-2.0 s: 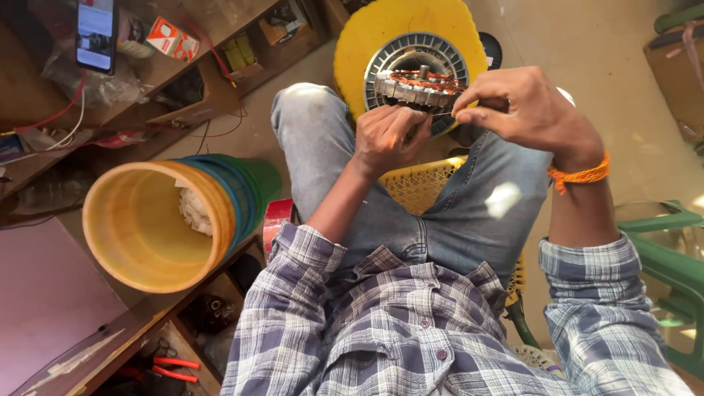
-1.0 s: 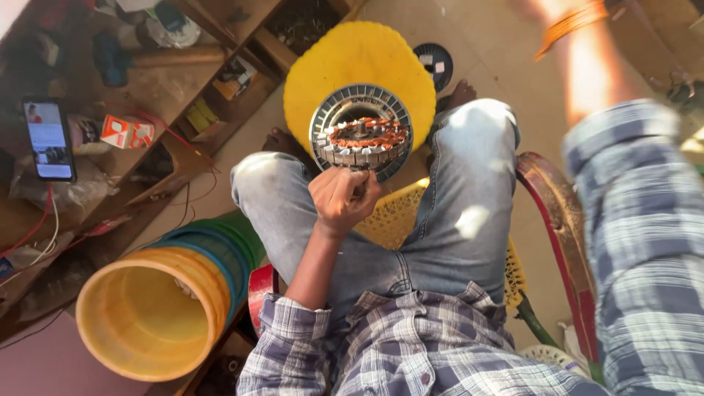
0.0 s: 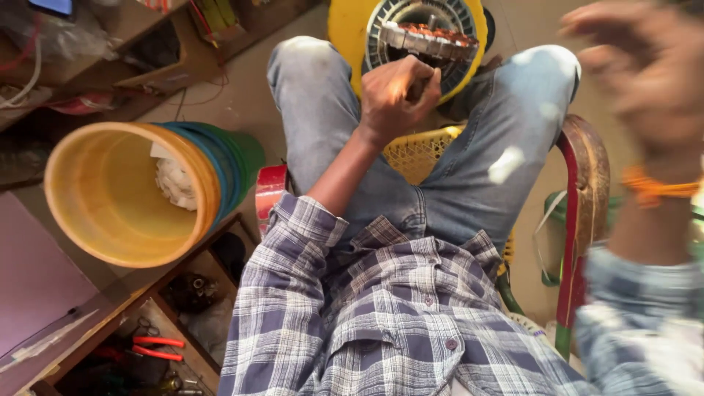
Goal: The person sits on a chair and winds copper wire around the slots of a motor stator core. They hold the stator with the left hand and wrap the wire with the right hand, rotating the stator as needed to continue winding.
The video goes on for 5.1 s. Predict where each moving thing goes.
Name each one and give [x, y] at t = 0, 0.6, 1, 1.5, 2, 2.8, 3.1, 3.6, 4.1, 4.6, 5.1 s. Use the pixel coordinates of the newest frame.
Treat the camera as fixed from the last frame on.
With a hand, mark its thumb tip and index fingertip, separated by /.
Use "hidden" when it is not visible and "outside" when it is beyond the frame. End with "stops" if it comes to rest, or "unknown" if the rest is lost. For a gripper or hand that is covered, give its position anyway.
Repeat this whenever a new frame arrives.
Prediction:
motor stator core with copper coils: [428, 43] [430, 38] [425, 35] [425, 36] [424, 34] [426, 34] [422, 30] [420, 33] [420, 27] [419, 34] [416, 36]
thin copper wire strand: hidden [438, 74] [436, 63] [458, 26] [442, 6] [447, 64] [427, 76] [455, 77] [440, 2] [455, 40] [427, 78]
left hand: [437, 72]/[423, 81] [436, 65]/[423, 72] [435, 62]/[422, 68] [433, 59]/[420, 66] [433, 57]/[421, 62] [432, 56]/[448, 19] [422, 66]/[453, 35] [429, 66]/[426, 64] [427, 53]/[420, 53] [426, 57]/[419, 57] [419, 72]/[427, 55]
right hand: [584, 71]/[578, 54] [444, 88]/[448, 74] [440, 70]/[449, 58] [461, 20]/[474, 17] outside [452, 77]/[454, 67] [436, 84]/[432, 73] [462, 79]/[466, 69] outside [459, 41]/[468, 38] [430, 93]/[433, 85]

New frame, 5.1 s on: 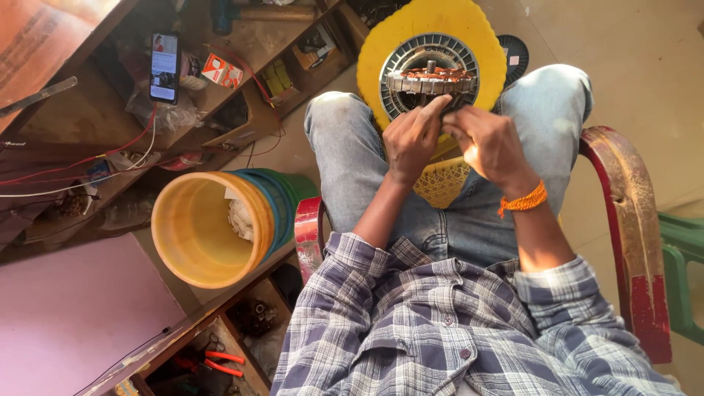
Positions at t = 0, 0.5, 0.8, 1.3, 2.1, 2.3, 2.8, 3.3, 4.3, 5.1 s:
thin copper wire strand: [444, 116] [454, 126] [448, 63] [480, 65] [472, 102] [455, 72] [454, 57] [442, 65] [463, 102] [469, 93]
left hand: [437, 111]/[441, 96] [443, 106]/[442, 103] [439, 97]/[432, 91] [454, 101]/[449, 92] [452, 102]/[446, 101] [447, 98]/[441, 97] [448, 93]/[442, 97] [443, 104]/[438, 107] [456, 108]/[458, 93] [451, 107]/[447, 79]
right hand: [449, 128]/[451, 120] [464, 131]/[464, 126] [454, 58]/[458, 56] [489, 57]/[493, 55] [482, 99]/[489, 98] [463, 64]/[467, 62] [464, 51]/[463, 50] [458, 59]/[458, 59] [464, 100]/[469, 99] [482, 89]/[487, 86]

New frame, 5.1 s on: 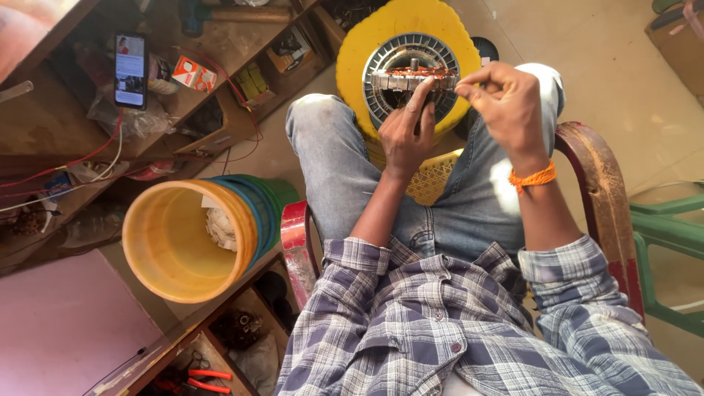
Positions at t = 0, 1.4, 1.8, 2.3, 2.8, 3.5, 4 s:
thin copper wire strand: [448, 90] [436, 100] [437, 115] [417, 66] [449, 73] [433, 103] [443, 60]
left hand: [430, 105]/[426, 77] [426, 101]/[425, 77] [427, 101]/[426, 94] [416, 99]/[413, 99] [424, 101]/[421, 98] [429, 103]/[426, 90] [414, 99]/[424, 69]
right hand: [459, 87]/[464, 84] [446, 104]/[443, 100] [445, 116]/[446, 112] [426, 60]/[427, 61] [456, 67]/[461, 66] [441, 102]/[442, 102] [450, 49]/[457, 50]

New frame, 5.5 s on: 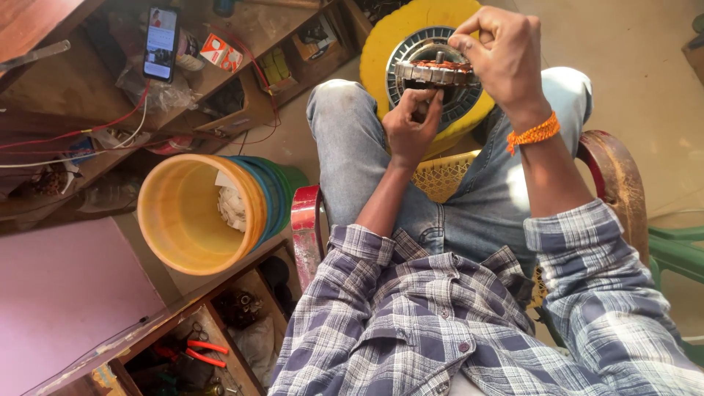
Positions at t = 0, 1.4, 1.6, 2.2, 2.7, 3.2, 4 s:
thin copper wire strand: [450, 47] [484, 54] [498, 72] [476, 99] [488, 68] [468, 116] [467, 66]
left hand: [439, 95]/[433, 95] [446, 92]/[440, 90] [451, 94]/[444, 91] [453, 99]/[450, 93] [447, 102]/[467, 67] [455, 99]/[463, 67] [443, 97]/[437, 96]
right hand: [458, 37]/[461, 37] [493, 45]/[496, 42] [507, 66]/[509, 62] [492, 98]/[491, 96] [503, 63]/[503, 61] [482, 118]/[476, 112] [475, 62]/[479, 61]

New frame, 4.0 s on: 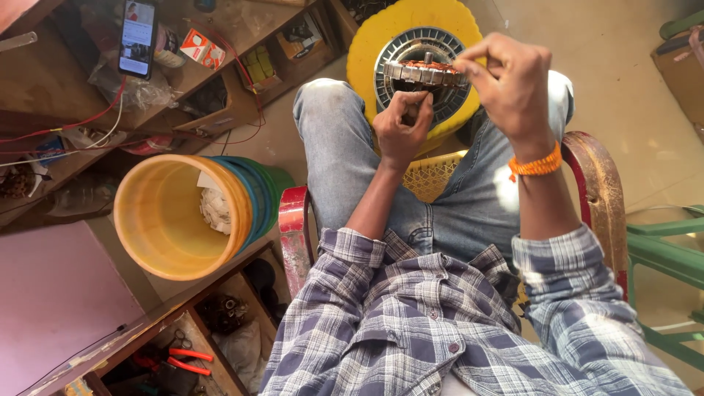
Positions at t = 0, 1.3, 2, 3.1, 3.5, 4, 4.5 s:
thin copper wire strand: [453, 66] [456, 109] [459, 55] [455, 104] [439, 58] [450, 60] [456, 94]
left hand: [429, 96]/[424, 96] [444, 99]/[441, 93] [438, 92]/[433, 94] stops
right hand: [461, 62]/[465, 61] [466, 108]/[470, 106] [462, 47]/[466, 45] [465, 104]/[468, 103] [445, 49]/[449, 49] [461, 52]/[463, 52] [465, 93]/[467, 92]

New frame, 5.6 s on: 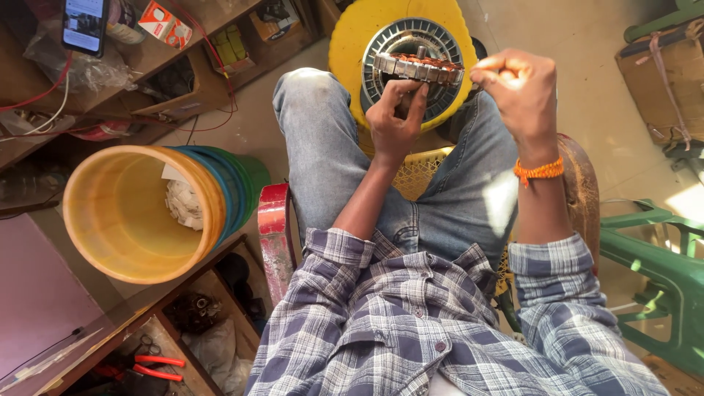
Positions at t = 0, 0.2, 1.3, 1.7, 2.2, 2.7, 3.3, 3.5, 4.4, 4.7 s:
thin copper wire strand: [465, 75] [458, 91] [430, 38] [458, 65] [431, 95] [447, 96] [439, 43] [456, 63] [439, 111] [442, 64]
left hand: [425, 88]/[419, 87] [424, 89]/[418, 84] [422, 84]/[418, 83] [424, 84]/[421, 83] [421, 84]/[417, 81] [425, 87]/[420, 82] [420, 81]/[415, 83] [423, 84]/[420, 84] [437, 99]/[435, 91] [418, 85]/[414, 84]
right hand: [475, 72]/[478, 71] [468, 92]/[468, 87] [438, 31]/[441, 31] [464, 62]/[467, 61] [441, 98]/[439, 93] [459, 98]/[461, 93] [448, 36]/[450, 35] [462, 60]/[467, 58] [444, 112]/[446, 107] [452, 63]/[456, 61]

